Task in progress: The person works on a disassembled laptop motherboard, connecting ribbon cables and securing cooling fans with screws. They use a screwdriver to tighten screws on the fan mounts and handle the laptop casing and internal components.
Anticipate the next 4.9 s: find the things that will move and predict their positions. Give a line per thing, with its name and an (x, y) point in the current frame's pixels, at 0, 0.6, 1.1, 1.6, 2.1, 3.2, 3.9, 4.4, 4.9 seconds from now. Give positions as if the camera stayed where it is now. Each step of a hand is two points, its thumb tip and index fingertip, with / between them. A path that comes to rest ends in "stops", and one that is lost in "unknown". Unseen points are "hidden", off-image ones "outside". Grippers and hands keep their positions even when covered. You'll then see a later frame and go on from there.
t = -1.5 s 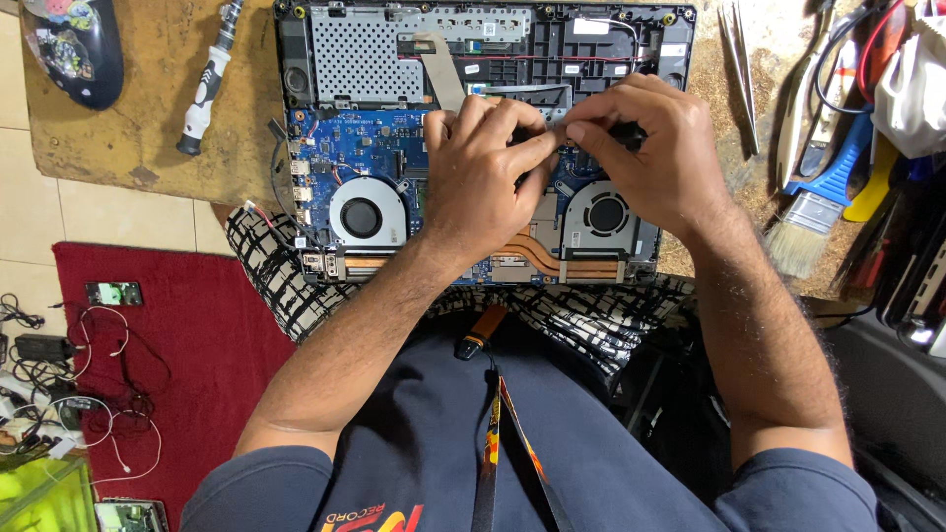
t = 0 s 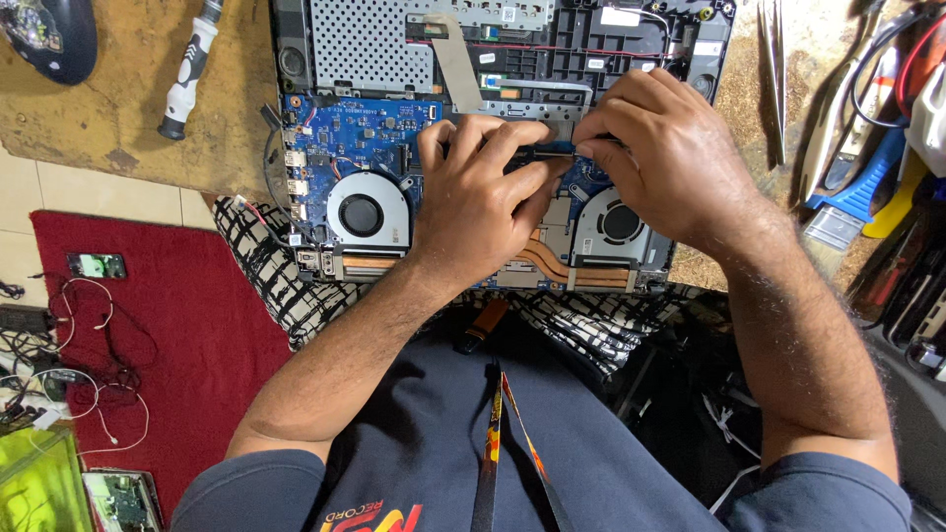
white and gray precision screwdriver: (192, 62) (192, 62) (192, 62) (192, 62) (192, 62) (559, 31) outside outside outside
left hand: (559, 168)/(553, 168) (559, 170)/(561, 165) (567, 166)/(565, 149) (519, 201)/(527, 186) (229, 143)/(234, 124) outside outside (157, 21)/(207, 43) outside
right hand: (583, 140)/(588, 135) (601, 129)/(596, 121) (597, 149)/(591, 134) (641, 132)/(647, 124) (740, 144)/(755, 119) (520, 37)/(491, 39) outside outside (606, 25)/outside

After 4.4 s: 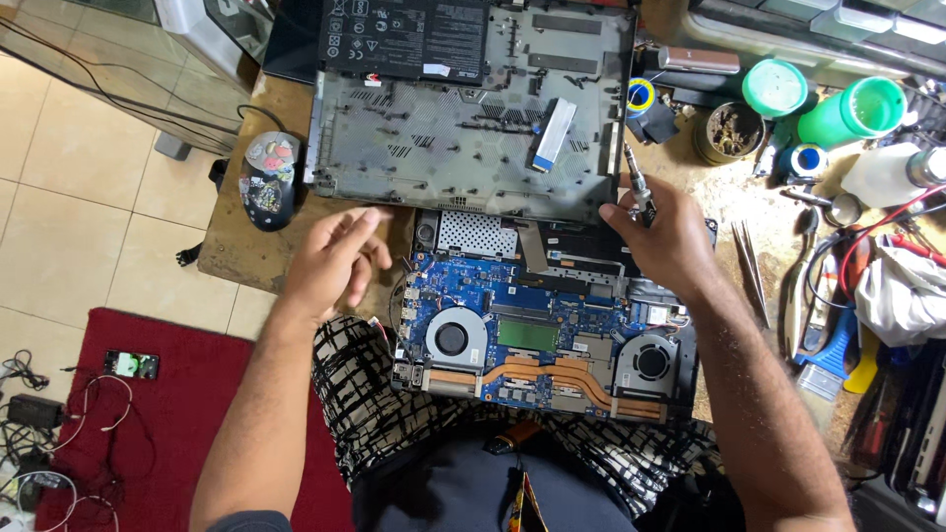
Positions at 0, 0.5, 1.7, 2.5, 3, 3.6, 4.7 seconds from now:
white and gray precision screwdriver: (640, 192) (698, 221) (684, 221) (587, 144) (571, 198) (704, 202) (652, 421)
gray laptop bottom cover: (473, 98) (490, 216) stops
black laptop battery: (405, 37) (412, 45) (405, 27) (403, 142) (420, 211) stops
white ribbon cable with blue tip: (554, 134) (554, 134) (554, 134) (551, 142) (525, 178) (531, 194) (531, 194)
left hand: (367, 209)/(381, 219) (439, 94)/(433, 5) (433, 83)/(396, 8) (407, 201)/(438, 104) (450, 136)/(454, 82) (490, 57)/(483, 63) (546, 404)/(546, 397)
right hand: (607, 209)/(613, 196) (647, 236)/(662, 192) (642, 221)/(650, 187) (589, 147)/(569, 130) (539, 198)/(545, 176) (682, 243)/(703, 185) (645, 424)/(696, 412)

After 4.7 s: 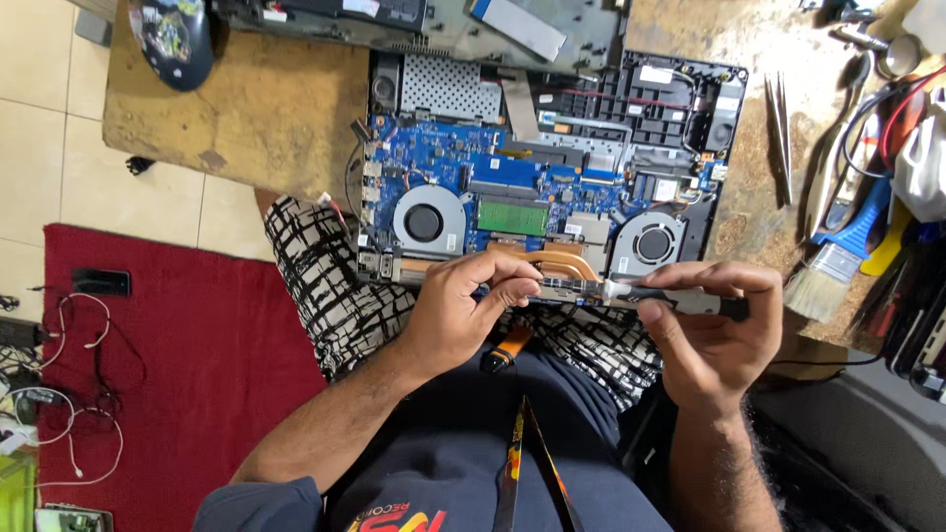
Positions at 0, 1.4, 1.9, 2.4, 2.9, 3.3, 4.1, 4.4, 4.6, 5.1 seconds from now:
white and gray precision screwdriver: (658, 299) (594, 305) (522, 205) (486, 197) (470, 200) (454, 206) (449, 207) (442, 205) (444, 207) (451, 203)
left hand: (534, 286)/(535, 279) (464, 302)/(474, 293) (430, 232)/(443, 180) (432, 243)/(458, 194) (434, 235)/(459, 193) (433, 231)/(450, 188) (486, 302)/(465, 232) stops
right hand: (649, 303)/(711, 286) (569, 309)/(620, 291) (512, 216)/(540, 183) (477, 205)/(480, 173) (443, 219)/(453, 184) (454, 214)/(448, 188) (450, 203)/(433, 172) (451, 216)/(426, 174) (447, 210)/(431, 176) (453, 203)/(436, 172)

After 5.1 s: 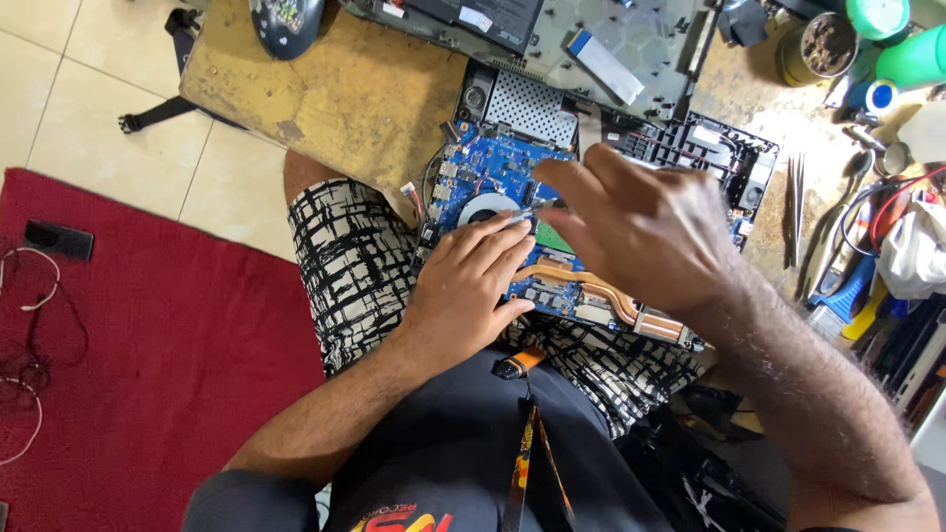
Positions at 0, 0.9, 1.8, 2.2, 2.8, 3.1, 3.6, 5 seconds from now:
white and gray precision screwdriver: (547, 205) hidden (754, 208) (796, 214) (791, 279) (807, 302) (824, 297) (775, 229)
left hand: (533, 306)/(534, 238) (529, 303)/(538, 244) outside outside (694, 253)/(688, 218) (683, 269)/(679, 238) (672, 258)/(668, 235) (628, 269)/(634, 236)
right hand: (546, 206)/(542, 174) (556, 198)/(553, 169) (719, 212)/(792, 178) (790, 219)/(855, 187) (793, 284)/(863, 268) (800, 304)/(867, 298) (797, 300)/(894, 306) (747, 219)/(790, 206)

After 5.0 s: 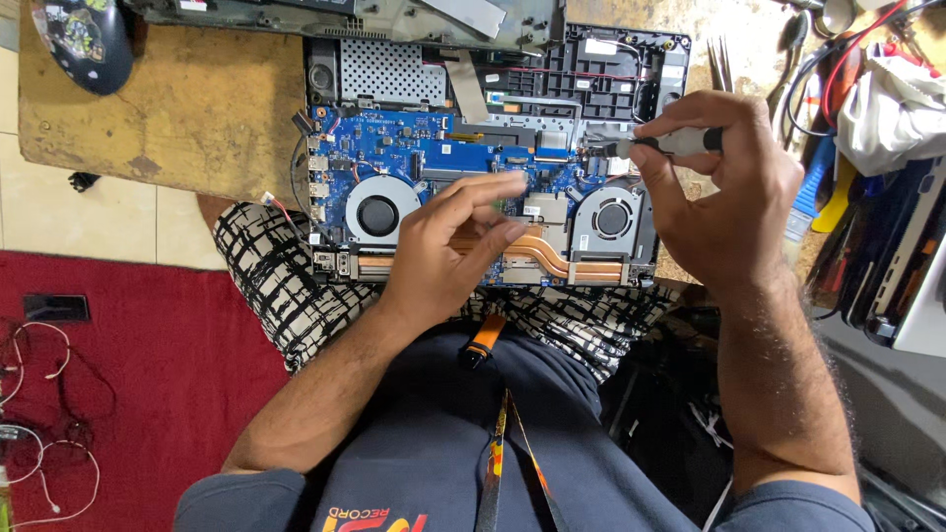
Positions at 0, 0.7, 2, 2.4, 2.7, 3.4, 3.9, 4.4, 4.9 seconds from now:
white and gray precision screwdriver: (665, 143) (650, 140) (635, 137) (626, 121) (703, 121) (685, 152) (672, 153) (669, 152) (667, 145)
left hand: (518, 228)/(519, 189) (488, 238)/(496, 210) (514, 263)/(523, 241) (514, 269)/(525, 241) (477, 225)/(495, 188) outside outside outside outside
right hand: (636, 138)/(672, 113) (621, 136)/(638, 96) (612, 138)/(625, 103) (591, 138)/(605, 107) (644, 133)/(655, 116) (648, 162)/(659, 146) (637, 166)/(651, 145) (636, 163)/(649, 145) (630, 159)/(642, 141)

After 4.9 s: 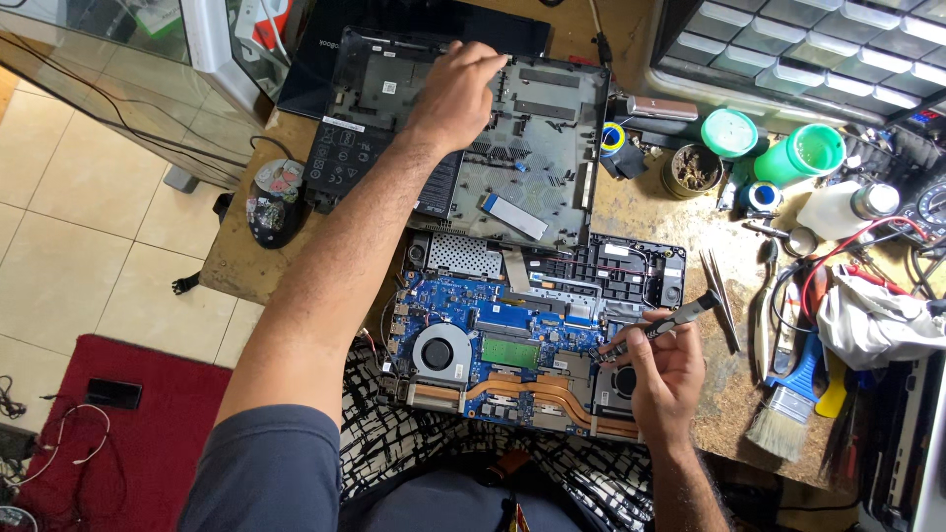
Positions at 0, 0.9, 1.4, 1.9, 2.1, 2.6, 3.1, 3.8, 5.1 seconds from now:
white and gray precision screwdriver: (664, 325) (622, 207) (644, 217) (647, 252) (667, 231) (729, 261) (706, 391) (703, 411) (631, 366)
gray laptop bottom cover: (461, 142) (467, 142) (480, 165) (493, 206) (485, 223) stops
left hand: (480, 85)/(500, 64) (382, 165)/(344, 113) (387, 193)/(340, 124) (415, 234)/(383, 180) (472, 201)/(473, 184) (519, 178)/(514, 184) (595, 386)/(591, 379) (599, 378)/(598, 371) (623, 456)/(640, 402)
right hand: (635, 332)/(645, 320) (599, 230)/(600, 211) (606, 249)/(617, 218) (616, 278)/(633, 262) (648, 255)/(651, 224) (698, 271)/(759, 251) (686, 389)/(775, 391) (668, 391)/(747, 421) (643, 368)/(631, 354)

